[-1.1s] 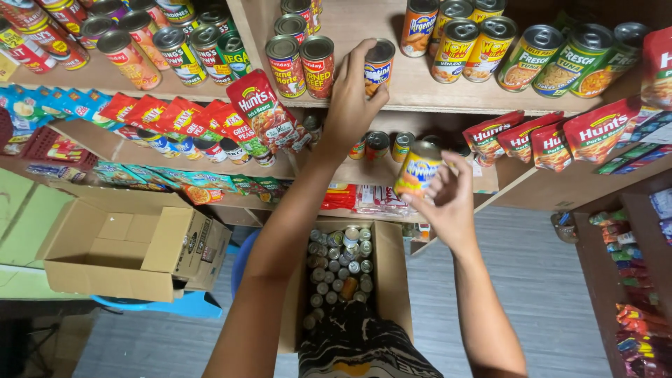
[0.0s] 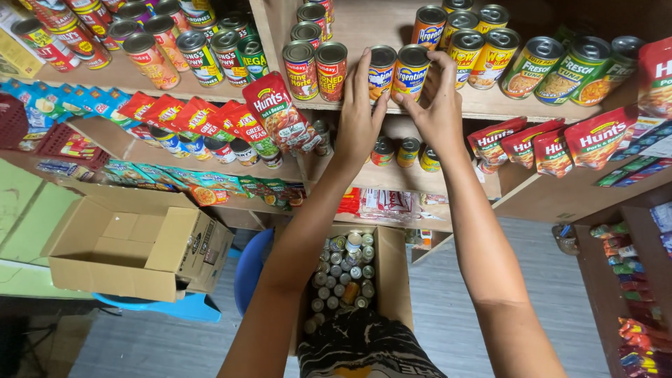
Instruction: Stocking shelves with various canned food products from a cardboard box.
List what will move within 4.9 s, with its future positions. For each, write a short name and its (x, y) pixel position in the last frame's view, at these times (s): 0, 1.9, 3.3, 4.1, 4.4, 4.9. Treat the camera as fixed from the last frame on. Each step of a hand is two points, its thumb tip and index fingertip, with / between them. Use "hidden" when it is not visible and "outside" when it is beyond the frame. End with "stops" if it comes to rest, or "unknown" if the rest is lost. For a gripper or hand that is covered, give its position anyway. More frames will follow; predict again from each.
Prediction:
blue and orange Argentina can: (380, 71) (373, 78) stops
blue and orange Argentina can: (427, 28) (433, 33) (376, 41) (384, 39) stops
left hand: (386, 91)/(365, 51) (443, 27)/outside (381, 40)/(383, 15) (365, 89)/(390, 56) (367, 89)/(387, 56) (332, 92)/(348, 58)
right hand: (394, 94)/(429, 55) (421, 107)/(431, 95) (412, 104)/(440, 73) (403, 98)/(424, 65) (400, 99)/(423, 65) (398, 102)/(420, 64)

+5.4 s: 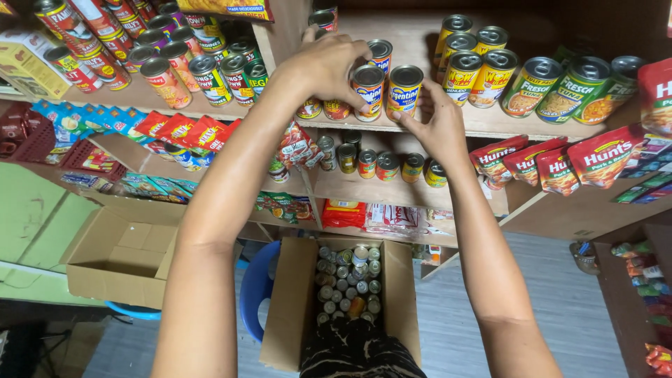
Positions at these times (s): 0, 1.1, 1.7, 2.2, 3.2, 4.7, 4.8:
yellow Wow Ulam menudo can: (460, 78) (460, 78) (460, 78) (470, 84) (456, 99) (438, 98) (439, 97)
yellow Wow Ulam can: (491, 79) (491, 79) (491, 79) (502, 80) (495, 100) (471, 97) (472, 96)
left hand: (360, 113)/(363, 59) (386, 64)/(387, 47) (424, 53)/(421, 24) (480, 86)/(485, 27) (463, 104)/(447, 67) (447, 100)/(433, 64) (447, 100)/(432, 65)
right hand: (394, 116)/(414, 81) (397, 117)/(416, 81) (408, 117)/(430, 82) (505, 102)/(515, 75) (501, 98)/(514, 93) (484, 98)/(493, 91) (485, 98)/(494, 89)

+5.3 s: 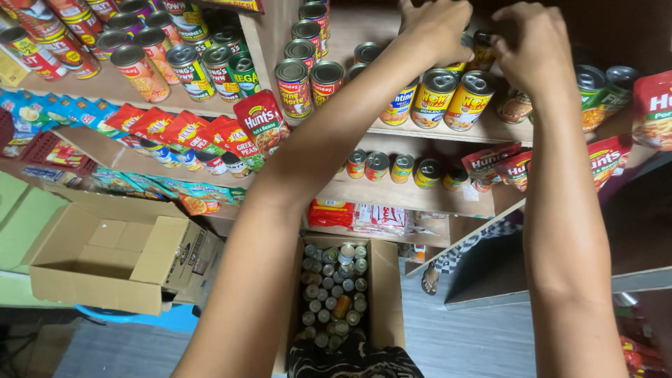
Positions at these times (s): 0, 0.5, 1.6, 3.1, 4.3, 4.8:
yellow Wow Ulam can: (455, 58) (454, 45) (435, 53) (438, 56) (444, 58) (444, 58)
yellow Wow Ulam can: (456, 22) (456, 22) (456, 22) (456, 22) (473, 30) (480, 29)
left hand: (470, 55)/(464, 20) (457, 47)/(454, 9) (458, 55)/(435, 25) (455, 61)/(430, 39) (483, 32)/(482, 12) (468, 36)/(462, 20)
right hand: (503, 39)/(503, 19) (490, 44)/(491, 13) (475, 51)/(473, 24) (476, 63)/(476, 35) (464, 111)/(502, 81) (460, 117)/(500, 84)

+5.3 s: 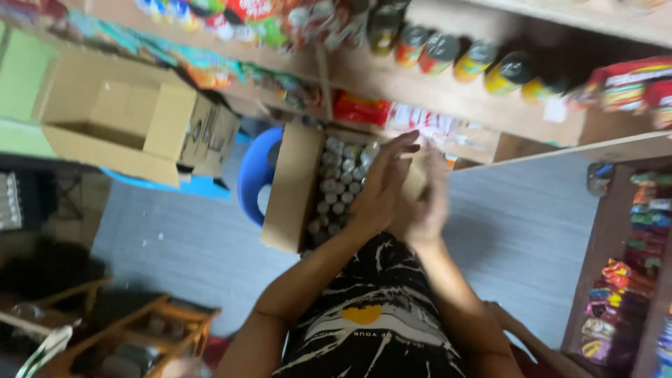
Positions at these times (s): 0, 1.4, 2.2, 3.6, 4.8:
yellow Wow Ulam can: hidden hidden (366, 159) (472, 101) outside
left hand: (406, 169)/(411, 147) (324, 243)/(305, 231) (363, 188)/(346, 157) (468, 136)/(455, 41) outside
right hand: (417, 190)/(421, 158) (362, 252)/(360, 241) (383, 166)/(388, 138) (460, 175)/(499, 140) outside

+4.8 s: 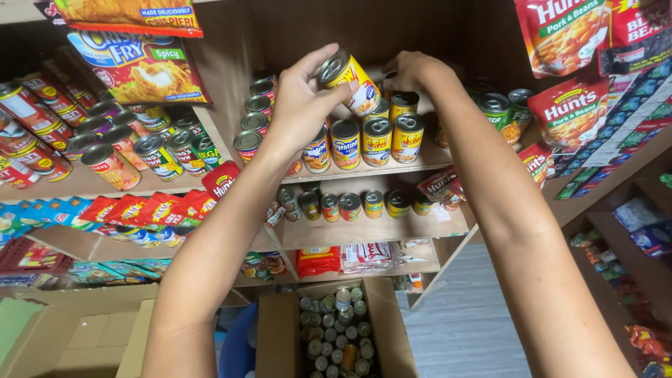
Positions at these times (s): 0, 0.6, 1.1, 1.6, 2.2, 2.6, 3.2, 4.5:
yellow Wow Ulam can: (407, 138) (407, 138) (413, 143) (416, 134) (423, 133) stops
yellow Wow Ulam can: (393, 82) (396, 82) (408, 89) stops
yellow Wow Ulam can: (350, 83) (347, 84) (353, 88) (387, 56) (414, 64) (407, 72) (402, 73) hidden
left hand: (354, 87)/(339, 47) (351, 89)/(336, 50) (357, 92)/(343, 52) (393, 58)/(386, 27) (420, 74)/(423, 48) (417, 73)/(415, 64) (413, 71)/(404, 57) (404, 109)/(433, 94)
right hand: (386, 87)/(386, 68) (390, 89)/(389, 73) (415, 158)/(409, 121) (417, 153)/(420, 117) (424, 162)/(435, 138) stops

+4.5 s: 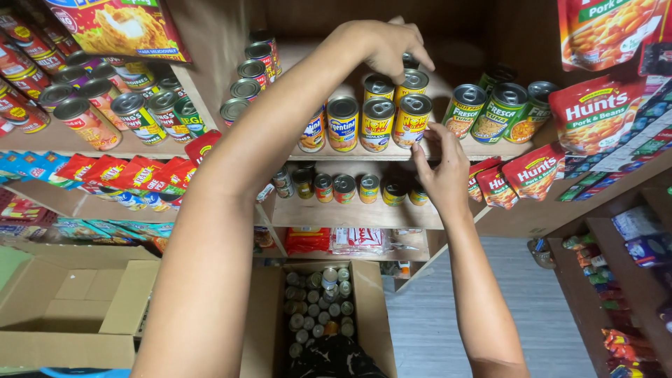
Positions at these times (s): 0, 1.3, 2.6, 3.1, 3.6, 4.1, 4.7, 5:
left hand: (397, 86)/(432, 69) (402, 94)/(434, 73) (388, 63)/(420, 61) (384, 58)/(437, 43) (390, 54)/(422, 48) (394, 68)/(443, 61) (396, 82)/(425, 75) (385, 81)/(415, 75)
right hand: (415, 145)/(430, 125) (403, 139)/(435, 112) (401, 143)/(434, 115) (400, 145)/(431, 116) stops

